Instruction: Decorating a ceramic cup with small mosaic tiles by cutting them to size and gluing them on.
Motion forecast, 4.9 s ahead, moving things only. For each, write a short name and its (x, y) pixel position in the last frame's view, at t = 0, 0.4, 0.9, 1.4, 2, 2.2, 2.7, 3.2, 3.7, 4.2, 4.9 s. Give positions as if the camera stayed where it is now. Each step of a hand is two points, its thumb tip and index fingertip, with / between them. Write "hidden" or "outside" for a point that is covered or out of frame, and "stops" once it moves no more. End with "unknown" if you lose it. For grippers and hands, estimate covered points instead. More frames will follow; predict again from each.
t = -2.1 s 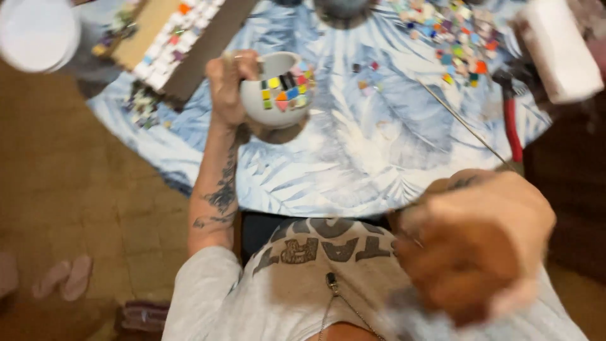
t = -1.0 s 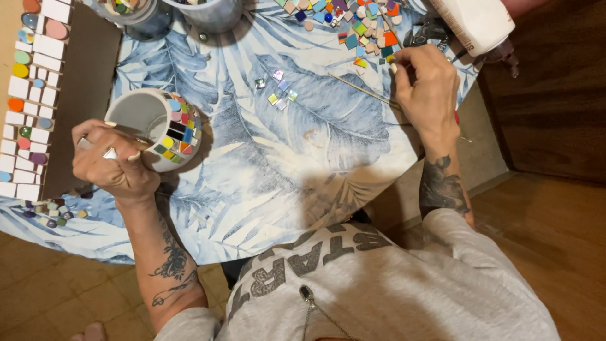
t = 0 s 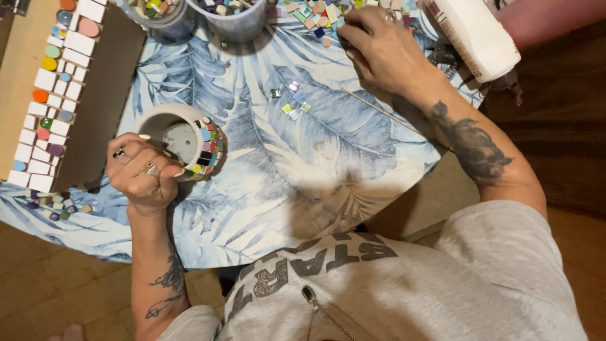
grey ceramic cup with mosaic tiles: (180, 142) (180, 143) (178, 143) (182, 145) (203, 150) (203, 157) (211, 165) (194, 155) (183, 164) stops
red-handled tile nippers: (445, 63) (445, 63) (445, 63) (445, 63) (445, 63) (445, 63) (445, 63) (445, 63) (445, 63) (445, 63) (441, 89)
small purple mosaic tile: hidden hidden hidden hidden hidden (296, 171) (218, 230) (230, 227) (262, 221) (307, 236) (315, 248)
left hand: (177, 171)/(164, 177) (175, 176)/(162, 180) (169, 183)/(176, 171) (168, 185)/(175, 173) (105, 167)/(161, 176) (97, 177)/(160, 193) (109, 191)/(169, 199) (111, 193)/(160, 185) (161, 220)/(159, 207) (299, 246)/(312, 235) (306, 244)/(316, 244)
right hand: (353, 48)/(342, 26) (372, 87)/(367, 72) (411, 60)/(405, 47) (371, 46)/(378, 36) (366, 68)/(365, 71) (297, 160)/(300, 150) (224, 236)/(234, 218) (234, 233)/(242, 214) (265, 227)/(259, 216) (308, 242)/(310, 233) (442, 105)/(460, 107)

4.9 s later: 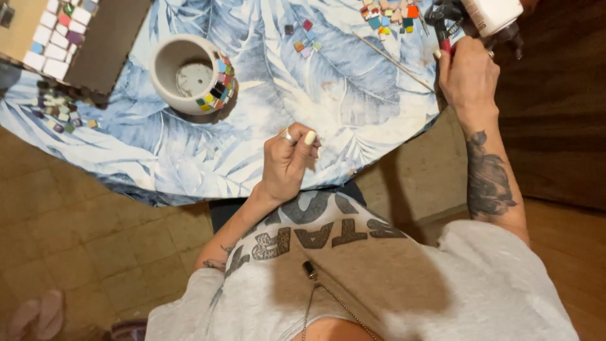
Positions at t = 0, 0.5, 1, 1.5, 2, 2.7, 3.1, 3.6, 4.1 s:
red-handled tile nippers: (445, 33) (488, 40) (467, 57) (376, 103) (369, 120) (364, 123) (342, 120) (308, 115) (303, 107)
small purple mosaic tile: (317, 144) (319, 143) (313, 135) (300, 128) (324, 132) (322, 130) (306, 136) (299, 137) (290, 140)
white glue bottle: (494, 14) (487, 9) (455, 52) stops
left hand: (310, 134)/(318, 145) (311, 134)/(319, 147) (307, 127)/(314, 141) (294, 124)/(304, 137) (318, 129)/(307, 149) (314, 129)/(311, 140) (297, 132)/(311, 139) (292, 144)/(297, 137) (296, 146)/(303, 151)
right hand: (444, 49)/(462, 51) (517, 41)/(514, 38) (498, 76)/(498, 68) (375, 127)/(382, 117) (401, 134)/(382, 111) (392, 138)/(377, 112) (300, 143)/(315, 128) (301, 142)/(298, 125) (294, 140)/(285, 132)

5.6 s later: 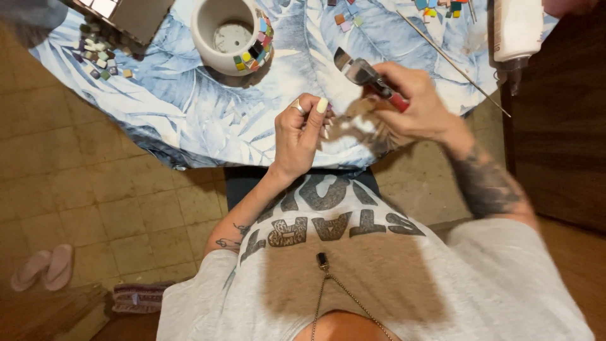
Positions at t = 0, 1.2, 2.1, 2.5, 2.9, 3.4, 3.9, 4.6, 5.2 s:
red-handled tile nippers: (371, 79) (371, 110) (378, 110) (383, 110) (391, 109) (440, 115) (468, 24) (469, 1) (469, 2)
small purple mosaic tile: (328, 112) (333, 110) (342, 110) (347, 108) (356, 105) (411, 105) hidden hidden hidden
left hand: (323, 104)/(329, 118) (325, 104)/(324, 122) (337, 102)/(333, 118) (341, 99)/(340, 117) (352, 99)/(349, 113) (408, 97)/(395, 107) outside/(412, 19) outside outside
right hand: (372, 105)/(364, 86) (397, 126)/(389, 114) (400, 125)/(391, 110) (408, 129)/(401, 115) (414, 129)/(409, 119) (466, 135)/(459, 128) (490, 48)/(486, 39) (488, 22)/(482, 8) (474, 16)/(491, 21)

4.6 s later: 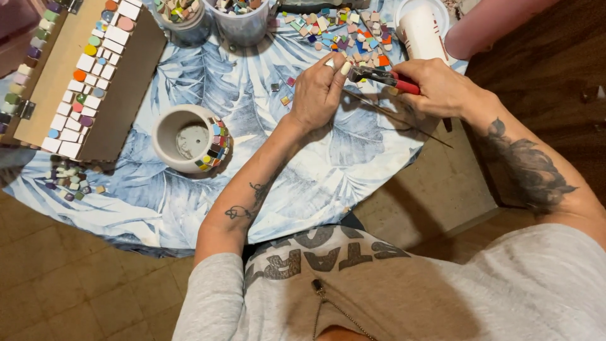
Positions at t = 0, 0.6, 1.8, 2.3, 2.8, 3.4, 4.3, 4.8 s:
red-handled tile nippers: (383, 78) (383, 80) (470, 110) (476, 126) (493, 139) (517, 156) (446, 120) (366, 115)
left hand: (345, 67)/(339, 80) (345, 67)/(340, 79) (357, 147)/(339, 117) (364, 131)/(339, 92) (387, 171)/(398, 135) (386, 131)/(393, 119) (371, 132)/(369, 131) (328, 167)/(330, 155)
right hand: (403, 92)/(396, 80) (390, 91)/(405, 90) (444, 124)/(431, 108) (450, 134)/(435, 122) (462, 146)/(450, 129) (491, 154)/(480, 140) (427, 126)/(436, 111) (362, 134)/(384, 109)

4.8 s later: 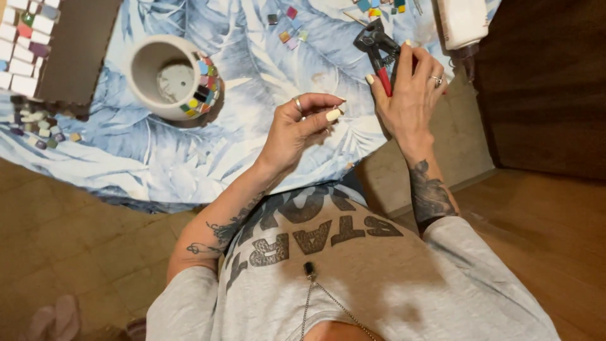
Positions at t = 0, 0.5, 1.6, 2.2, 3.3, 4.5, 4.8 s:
left hand: (335, 115)/(338, 100) (317, 124)/(299, 111) (311, 143)/(306, 126) (348, 130)/(366, 110) (326, 118)/(322, 82) (348, 119)/(351, 80) (353, 126)/(354, 84)
right hand: (375, 78)/(404, 46) (323, 126)/(316, 119) (333, 138)/(327, 137) (375, 114)/(371, 111) (392, 96)/(390, 94) (362, 88)/(360, 81) (389, 84)/(392, 78)

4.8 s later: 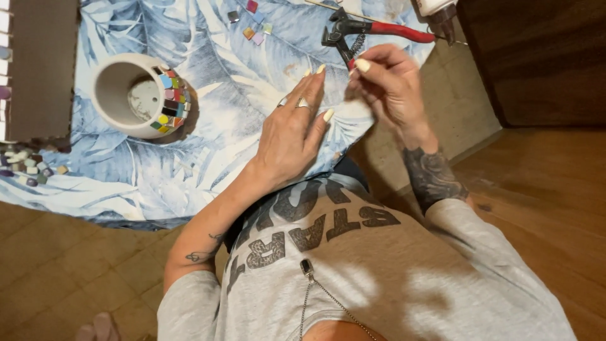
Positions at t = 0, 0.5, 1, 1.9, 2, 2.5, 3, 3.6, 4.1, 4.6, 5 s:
left hand: (327, 116)/(320, 72) (315, 116)/(319, 82) (284, 85)/(294, 69) (279, 85)/(287, 70) (279, 87)/(287, 70) (281, 93)/(291, 74) (286, 99)/(292, 82) (284, 98)/(293, 83) (288, 103)/(293, 85) (288, 103)/(293, 84) (282, 104)/(292, 82)
right hand: (358, 65)/(361, 58) (446, 100)/(458, 89) outside outside outside outside outside outside outside outside outside

